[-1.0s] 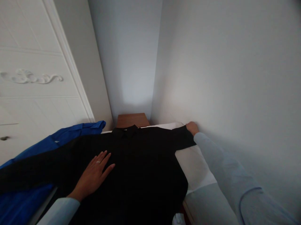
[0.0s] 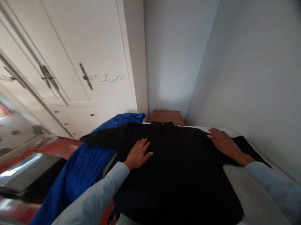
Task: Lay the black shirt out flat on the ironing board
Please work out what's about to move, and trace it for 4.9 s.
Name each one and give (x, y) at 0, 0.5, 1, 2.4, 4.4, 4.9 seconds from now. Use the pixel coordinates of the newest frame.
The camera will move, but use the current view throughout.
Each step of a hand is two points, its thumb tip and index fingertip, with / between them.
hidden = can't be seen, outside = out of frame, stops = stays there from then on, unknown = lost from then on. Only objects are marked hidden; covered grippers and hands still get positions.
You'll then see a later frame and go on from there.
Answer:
black shirt: (167, 164) (163, 161) (162, 161) (161, 159) (163, 161) (163, 162)
left hand: (153, 153)/(150, 143) (122, 125)/(125, 126) (109, 129)/(106, 132) (103, 121)/(97, 127) (84, 145)/(78, 146) (96, 128)/(92, 131)
right hand: (209, 137)/(207, 131) (171, 140)/(171, 138) stops

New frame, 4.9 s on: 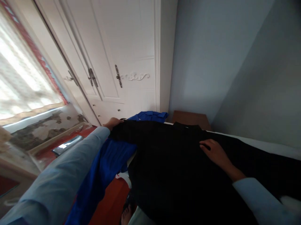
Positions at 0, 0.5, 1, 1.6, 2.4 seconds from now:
right hand: (201, 145)/(199, 144) (202, 144)/(199, 143) (203, 144)/(200, 143) (203, 144)/(200, 143) (207, 138)/(205, 140)

